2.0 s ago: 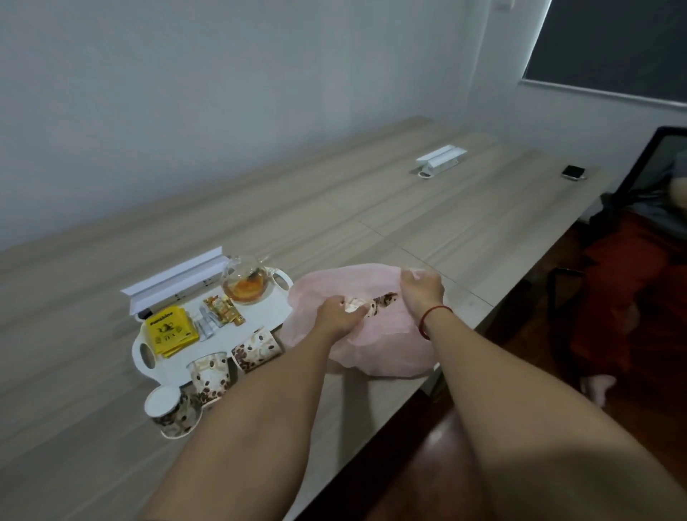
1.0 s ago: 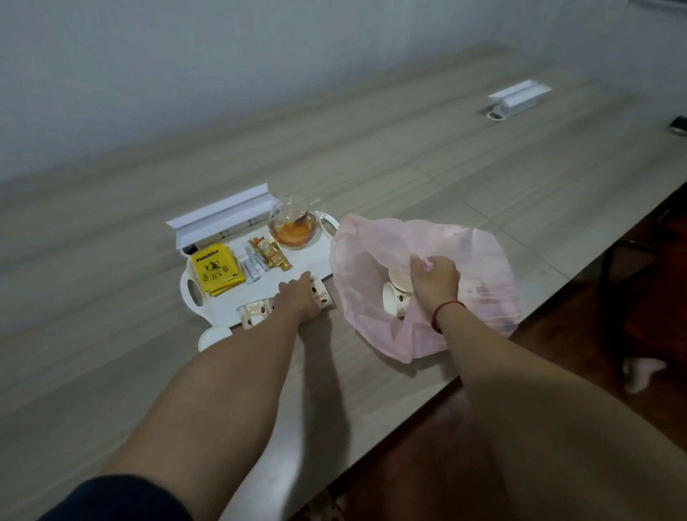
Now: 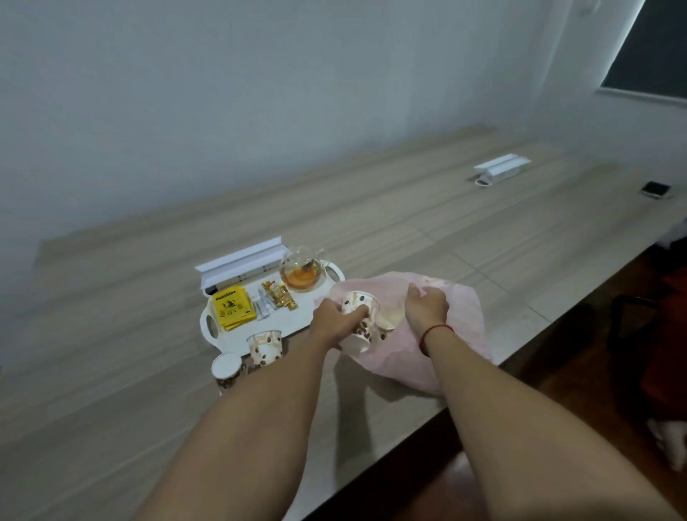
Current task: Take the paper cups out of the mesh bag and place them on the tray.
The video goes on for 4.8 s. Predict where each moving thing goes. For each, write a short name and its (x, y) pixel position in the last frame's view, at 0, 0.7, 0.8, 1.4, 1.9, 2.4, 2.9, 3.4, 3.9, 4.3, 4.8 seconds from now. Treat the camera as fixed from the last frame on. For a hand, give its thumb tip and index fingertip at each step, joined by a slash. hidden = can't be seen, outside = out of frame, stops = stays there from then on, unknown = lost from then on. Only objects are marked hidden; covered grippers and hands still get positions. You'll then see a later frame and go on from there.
pink translucent bag: (410, 331) (422, 333) (422, 335) (401, 334) (396, 331) (404, 335) (414, 340) (421, 343) (409, 348) (410, 348) (423, 350)
brown-patterned paper cup: (359, 319) (398, 334) (398, 336) (357, 356) (357, 356) hidden hidden hidden hidden hidden hidden
brown-patterned paper cup: (266, 349) (266, 349) (266, 349) (272, 358) (280, 348) (349, 312) (377, 331) (372, 341) (372, 341) (372, 341) hidden
brown-patterned paper cup: (229, 373) (229, 373) (229, 373) (229, 373) (229, 373) (229, 373) (229, 373) (229, 373) (241, 380) (268, 365) (383, 327)
left hand: (368, 307)/(348, 316) (394, 345)/(388, 352) (395, 341)/(388, 350) (281, 333)/(265, 320) (280, 331)/(265, 332) (331, 300)/(330, 304) (368, 324)/(370, 327) (341, 321)/(335, 321) (259, 361)/(234, 354) (270, 336)/(248, 338) (379, 306)/(378, 318)
right hand: (415, 284)/(415, 292) (421, 290)/(422, 300) (422, 289)/(420, 298) (392, 300)/(396, 304) (386, 296)/(385, 306) (407, 284)/(409, 287) (416, 293)/(424, 302) (416, 288)/(419, 296) (393, 300)/(390, 310) (395, 301)/(401, 302) (426, 290)/(423, 297)

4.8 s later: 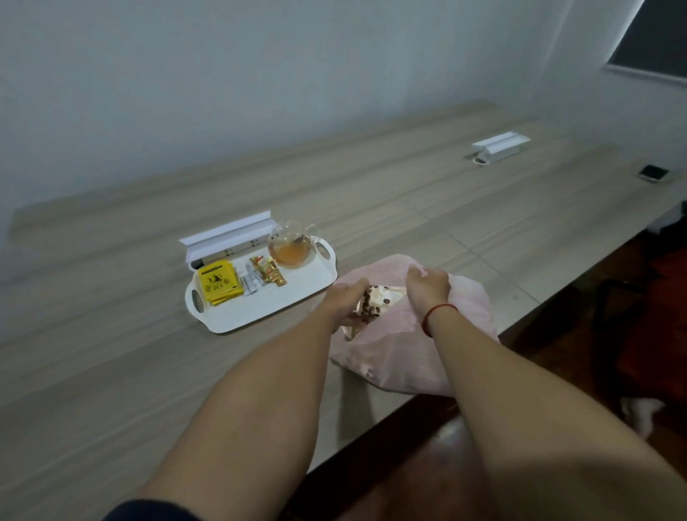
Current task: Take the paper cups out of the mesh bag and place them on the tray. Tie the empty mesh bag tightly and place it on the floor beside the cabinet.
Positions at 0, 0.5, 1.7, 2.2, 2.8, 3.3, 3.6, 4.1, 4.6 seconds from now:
pink translucent bag: (410, 328) (403, 325) (409, 284) (408, 286) (404, 290) (393, 292) (397, 305) (405, 307) (408, 308)
left hand: (367, 283)/(366, 296) (359, 308)/(344, 312) (328, 227)/(323, 223) (309, 206)/(315, 211) (308, 205)/(311, 220) (304, 213)/(296, 231) (365, 240)/(348, 256) (350, 232)/(340, 247) (345, 257)/(345, 266)
right hand: (415, 267)/(413, 274) (420, 260)/(422, 267) (522, 224)/(513, 228) (528, 223)/(527, 239) (482, 238)/(496, 276) (502, 251)/(491, 264) (444, 243)/(444, 267) (450, 247)/(461, 265) (502, 236)/(475, 243)

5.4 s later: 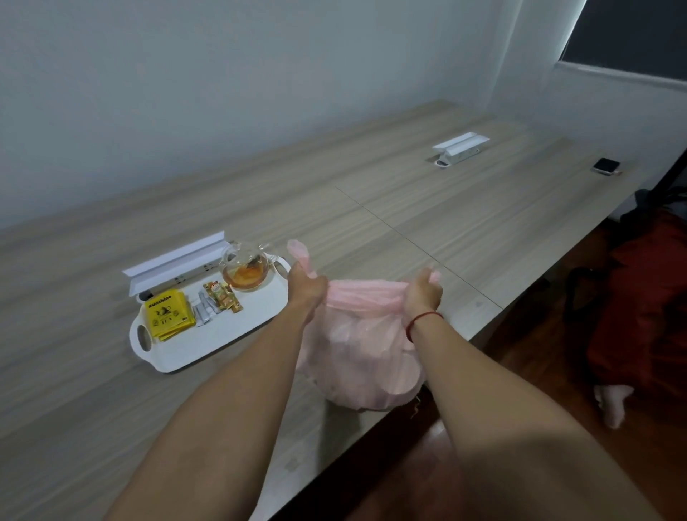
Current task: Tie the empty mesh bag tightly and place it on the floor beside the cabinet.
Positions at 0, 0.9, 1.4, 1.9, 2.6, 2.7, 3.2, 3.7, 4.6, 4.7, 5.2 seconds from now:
pink translucent bag: (363, 342) (374, 344) (375, 337) (358, 341) (357, 345) (356, 348) (343, 344) (333, 372) (326, 378) (326, 379) (310, 382)
left hand: (320, 279)/(314, 270) (381, 308)/(372, 304) (379, 299)/(373, 298) (309, 294)/(319, 284) (304, 293)/(323, 305) (293, 290)/(314, 301) (266, 287)/(295, 290) (267, 289)/(293, 293) (315, 307)/(300, 280) (309, 301)/(313, 301) (265, 298)/(279, 308)
right hand: (431, 269)/(417, 278) (414, 248)/(396, 258) (385, 260)/(379, 278) (403, 253)/(386, 275) (357, 269)/(374, 283) (358, 285)/(369, 293) (349, 269)/(337, 276) (336, 274)/(321, 292) (308, 276)/(303, 308) (310, 278)/(303, 307) (289, 287)/(283, 311)

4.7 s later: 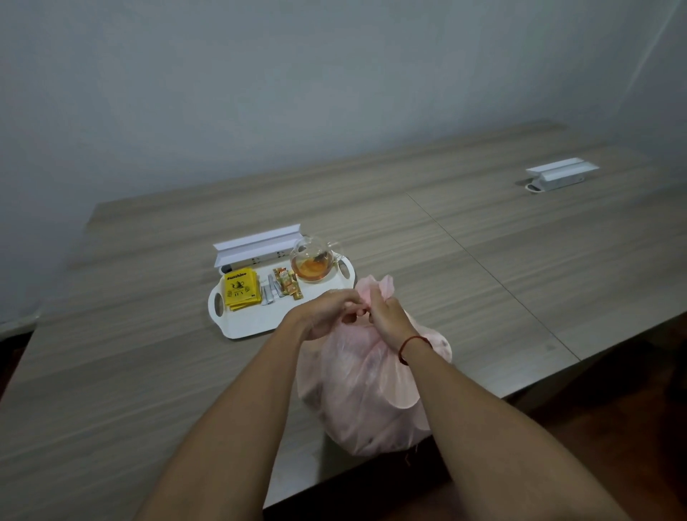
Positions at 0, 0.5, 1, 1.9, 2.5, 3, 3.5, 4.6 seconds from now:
pink translucent bag: (367, 380) (352, 379) (330, 388) (325, 371) (312, 366) (313, 377) (321, 368) (325, 356)
left hand: (365, 302)/(369, 303) (325, 290)/(336, 302) (312, 308)/(323, 319) (304, 298)/(310, 307) (254, 323)/(251, 318) (293, 350)/(278, 343) (277, 321)/(276, 328) (287, 311)/(298, 314)
right hand: (370, 279)/(358, 307) (349, 284)/(339, 307) (338, 291)/(327, 298) (315, 282)/(309, 305) (334, 295)/(335, 318) (295, 318)/(311, 320) (317, 320)/(320, 329) (298, 332)/(312, 320)

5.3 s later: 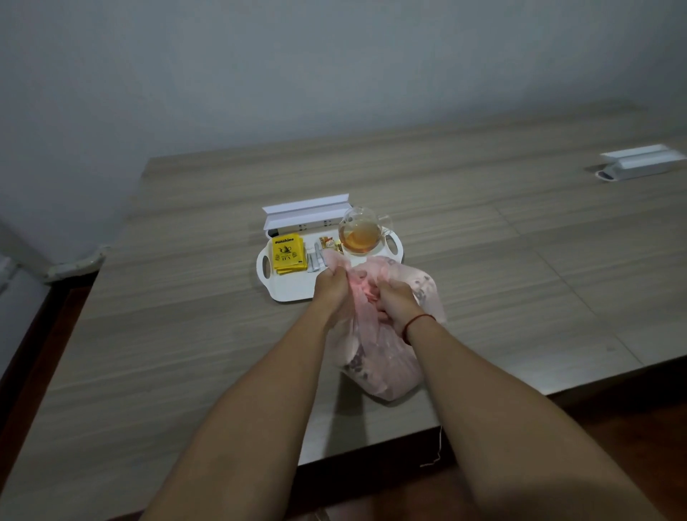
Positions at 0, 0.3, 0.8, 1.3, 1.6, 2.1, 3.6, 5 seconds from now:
pink translucent bag: (381, 328) (379, 320) (376, 335) (378, 335) (376, 336) (376, 334) (374, 344) (372, 334)
left hand: (341, 270)/(357, 279) (335, 271)/(348, 274) (360, 291)/(372, 289) (364, 293)/(372, 289) (369, 284)/(371, 292) (362, 281)/(367, 296) (363, 279)/(365, 291) (338, 294)/(332, 300)
right hand: (380, 277)/(367, 290) (382, 279)/(370, 285) (378, 279)/(364, 296) (354, 269)/(354, 289) (377, 272)/(359, 293) (384, 272)/(372, 296) (373, 270)/(368, 293) (399, 291)/(402, 307)

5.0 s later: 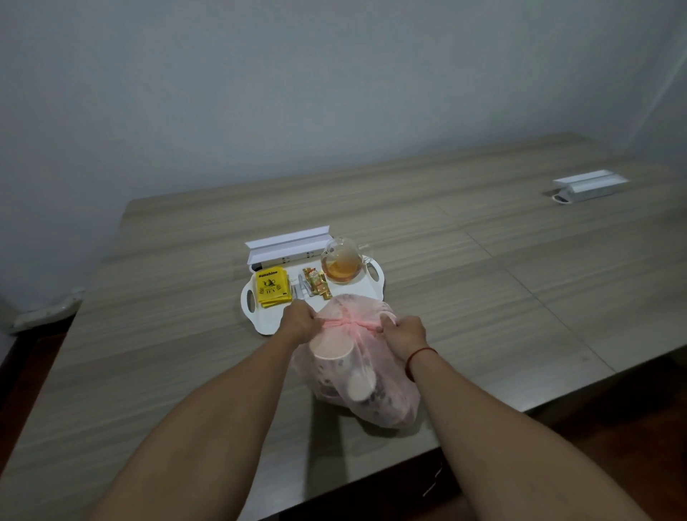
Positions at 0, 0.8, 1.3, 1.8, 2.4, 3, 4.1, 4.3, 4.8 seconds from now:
pink translucent bag: (360, 360) (384, 365) (396, 356) (397, 353) (236, 329) hidden hidden hidden hidden
left hand: (324, 322)/(318, 329) (340, 343)/(348, 317) (380, 346)/(382, 312) (361, 321)/(366, 326) (186, 301)/(192, 311) unknown
right hand: (382, 316)/(387, 331) (397, 329)/(393, 333) (408, 336)/(409, 338) (423, 327)/(425, 329) (273, 278)/(272, 278) unknown

